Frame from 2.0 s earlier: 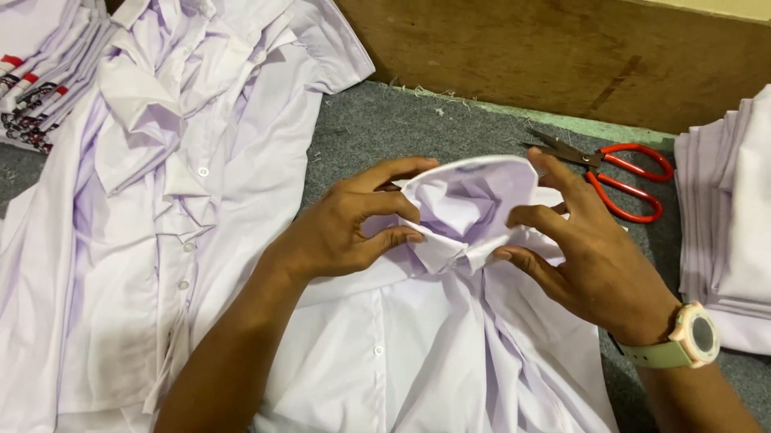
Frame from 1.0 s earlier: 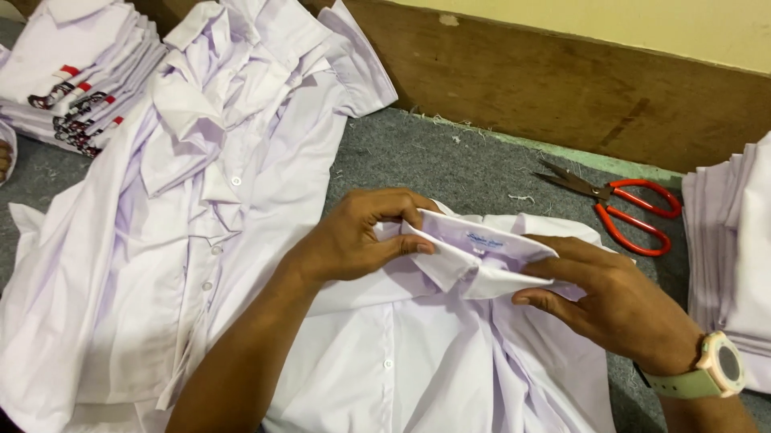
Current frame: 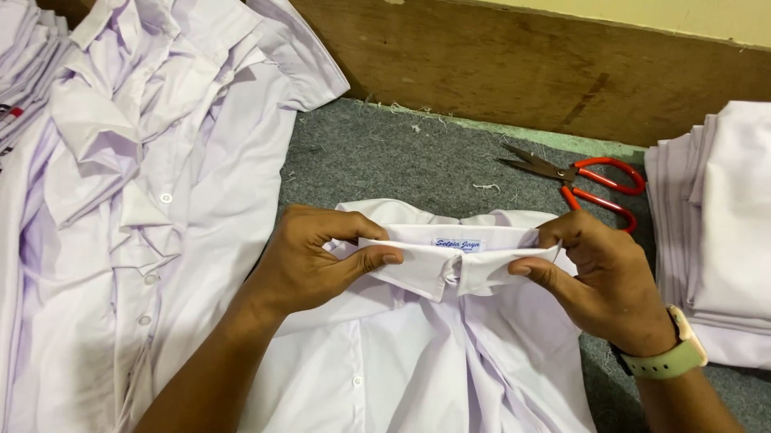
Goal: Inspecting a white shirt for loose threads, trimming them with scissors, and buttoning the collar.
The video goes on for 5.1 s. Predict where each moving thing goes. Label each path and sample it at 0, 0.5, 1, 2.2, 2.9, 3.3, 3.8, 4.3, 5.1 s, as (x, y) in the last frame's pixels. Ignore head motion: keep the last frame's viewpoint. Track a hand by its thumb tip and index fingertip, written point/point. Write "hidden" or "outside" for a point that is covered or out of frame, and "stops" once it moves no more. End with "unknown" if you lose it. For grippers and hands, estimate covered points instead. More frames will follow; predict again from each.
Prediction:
left hand: (396, 259)/(394, 244) (405, 274)/(396, 244) (413, 281)/(391, 273) (415, 295)/(429, 235) (425, 265)/(429, 267) (384, 247)/(397, 246) (405, 262)/(414, 250) (417, 262)/(419, 244) (446, 288)/(455, 247)
right hand: (519, 275)/(540, 253) (506, 278)/(514, 223) (478, 289)/(477, 263) (487, 278)/(502, 265) (465, 283)/(462, 274) (498, 260)/(485, 243) (478, 270)/(472, 250) (529, 225)/(524, 213) (522, 283)/(496, 250)

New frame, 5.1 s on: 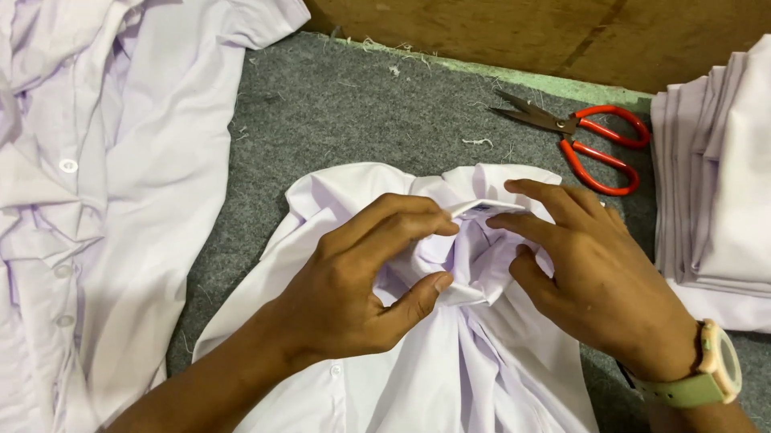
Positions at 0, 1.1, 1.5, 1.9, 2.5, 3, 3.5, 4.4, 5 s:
white shirt with black pocket crest: (422, 355) (412, 355) (400, 356) (412, 326) (429, 357) (420, 311) (433, 323) (443, 360) (438, 331)
left hand: (438, 284)/(451, 234) (327, 198)/(339, 138) (314, 197)/(317, 195) (251, 128)/(262, 132) (260, 160)/(241, 121) (241, 392)/(214, 313) outside outside (393, 342)/(407, 311)
right hand: (523, 266)/(493, 228) (543, 231)/(523, 171) (531, 241)/(515, 187) (657, 155)/(661, 163) (649, 252)/(665, 241) (600, 411)/(598, 398) (681, 394)/(683, 386) (611, 422)/(615, 383) (446, 311)/(437, 302)

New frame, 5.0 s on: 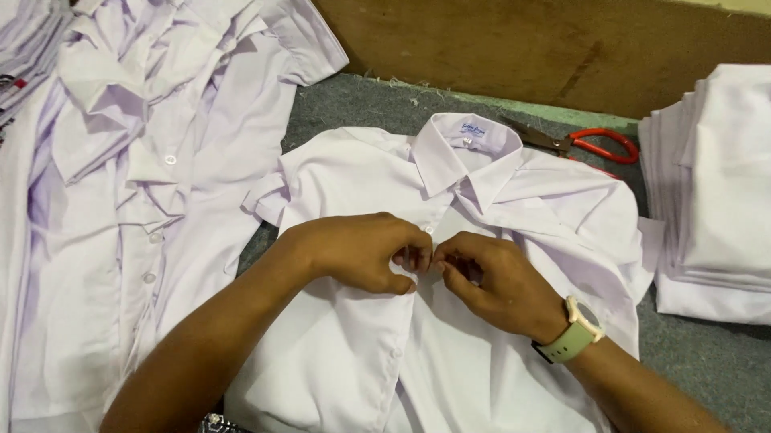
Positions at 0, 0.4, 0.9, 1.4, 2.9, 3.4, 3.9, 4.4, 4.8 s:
white shirt with black pocket crest: (440, 283) (429, 274) (425, 272) stops
left hand: (406, 288)/(416, 272) (390, 290)/(401, 278) (396, 277)/(394, 279) (393, 288)/(391, 289) (397, 288)/(393, 281) (392, 294)/(389, 291) (391, 291)/(388, 291) (373, 238)/(370, 236) (359, 169)/(360, 164)
right hand: (446, 269)/(439, 264) (429, 292)/(426, 278) (423, 296)/(417, 285) (421, 297)/(417, 289) (420, 296)/(412, 286) (418, 299)/(412, 288) (417, 298)/(414, 290) (418, 297)/(411, 285) (430, 280)/(424, 267)

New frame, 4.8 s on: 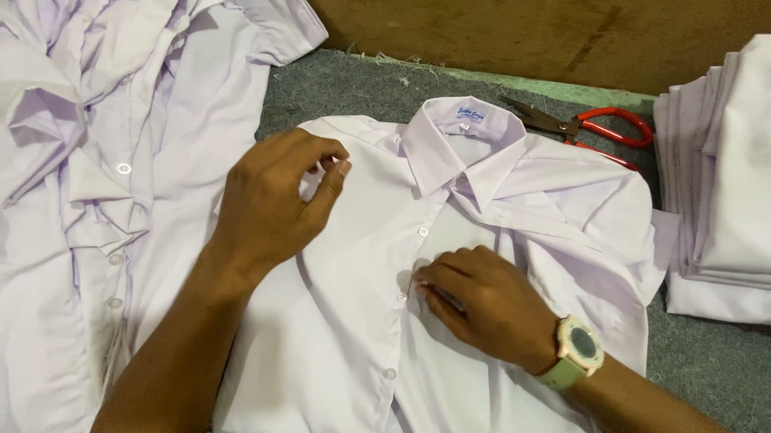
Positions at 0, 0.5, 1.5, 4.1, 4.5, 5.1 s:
white shirt with black pocket crest: (422, 289) (434, 291) (441, 295) (449, 314) (434, 313) (445, 332)
left hand: (340, 164)/(341, 157) (421, 254)/(424, 222) (400, 62)/outside (569, 332)/(571, 320) (538, 348)/(541, 340) outside
right hand: (430, 290)/(422, 275) (558, 214)/(545, 195) (556, 226)/(558, 219) unknown

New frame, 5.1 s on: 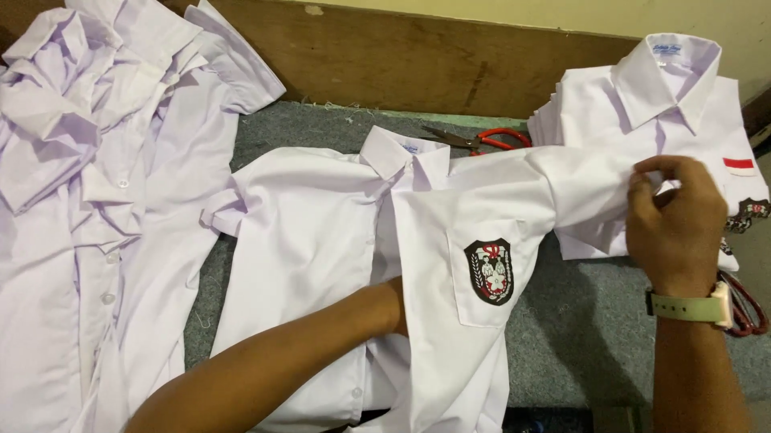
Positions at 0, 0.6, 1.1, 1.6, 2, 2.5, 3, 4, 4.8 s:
white shirt with black pocket crest: (383, 286) (385, 286) (367, 277) (369, 271) (366, 270) (370, 272) (372, 271) (368, 253) (368, 255)
red-handled scissors: (481, 143) (481, 143) (481, 143) (470, 153) (483, 143) (488, 91) (434, 188) (416, 193) (427, 203)
left hand: (419, 362)/(424, 367) (420, 183)/(423, 152) (374, 159)/(364, 132) (363, 206)/(364, 212) (362, 221)/(372, 210) (379, 212)/(380, 200) (384, 215)/(387, 198) (373, 221)/(376, 213) (371, 226)/(375, 213)
right hand: (636, 184)/(641, 178) (508, 177)/(512, 163) (494, 210)/(502, 179) (483, 167)/(486, 148) (493, 157)/(495, 135) (504, 134)/(505, 82) (443, 208)/(422, 193) (433, 229)/(409, 240) (448, 244)/(431, 274)

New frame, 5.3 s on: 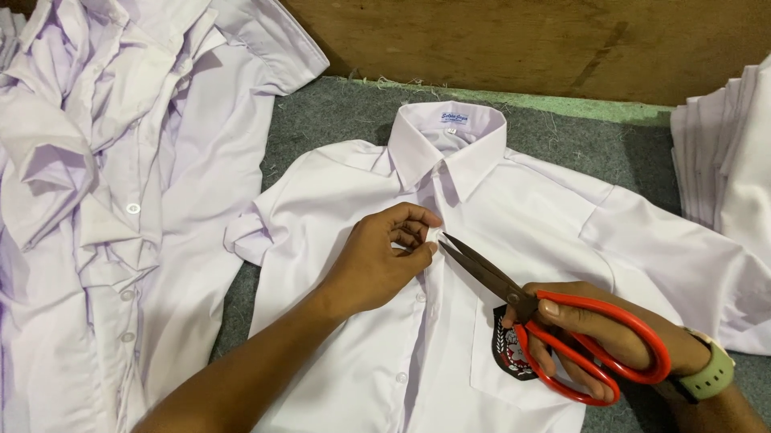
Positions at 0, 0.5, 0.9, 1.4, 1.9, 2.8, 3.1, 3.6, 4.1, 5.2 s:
red-handled scissors: (537, 313) (538, 311) (539, 308) (540, 308) (537, 295) (534, 293) (532, 292) (531, 293) (531, 290) (540, 292)
left hand: (431, 253)/(439, 233) (431, 250)/(444, 232) (433, 247)/(446, 227) (438, 254)/(451, 230) (433, 252)/(454, 233) (436, 256)/(452, 234) (436, 256)/(452, 233) (435, 256)/(453, 234) (436, 257)/(453, 234) (430, 236)/(434, 236)
right hand: (545, 297)/(511, 332) (548, 297)/(510, 326) (548, 297)/(509, 325) (535, 324)/(511, 326) (547, 327)/(538, 282) (552, 326)/(536, 271) (545, 320)/(535, 273) (547, 322)/(536, 273) (544, 325)/(538, 277) (552, 321)/(550, 274)

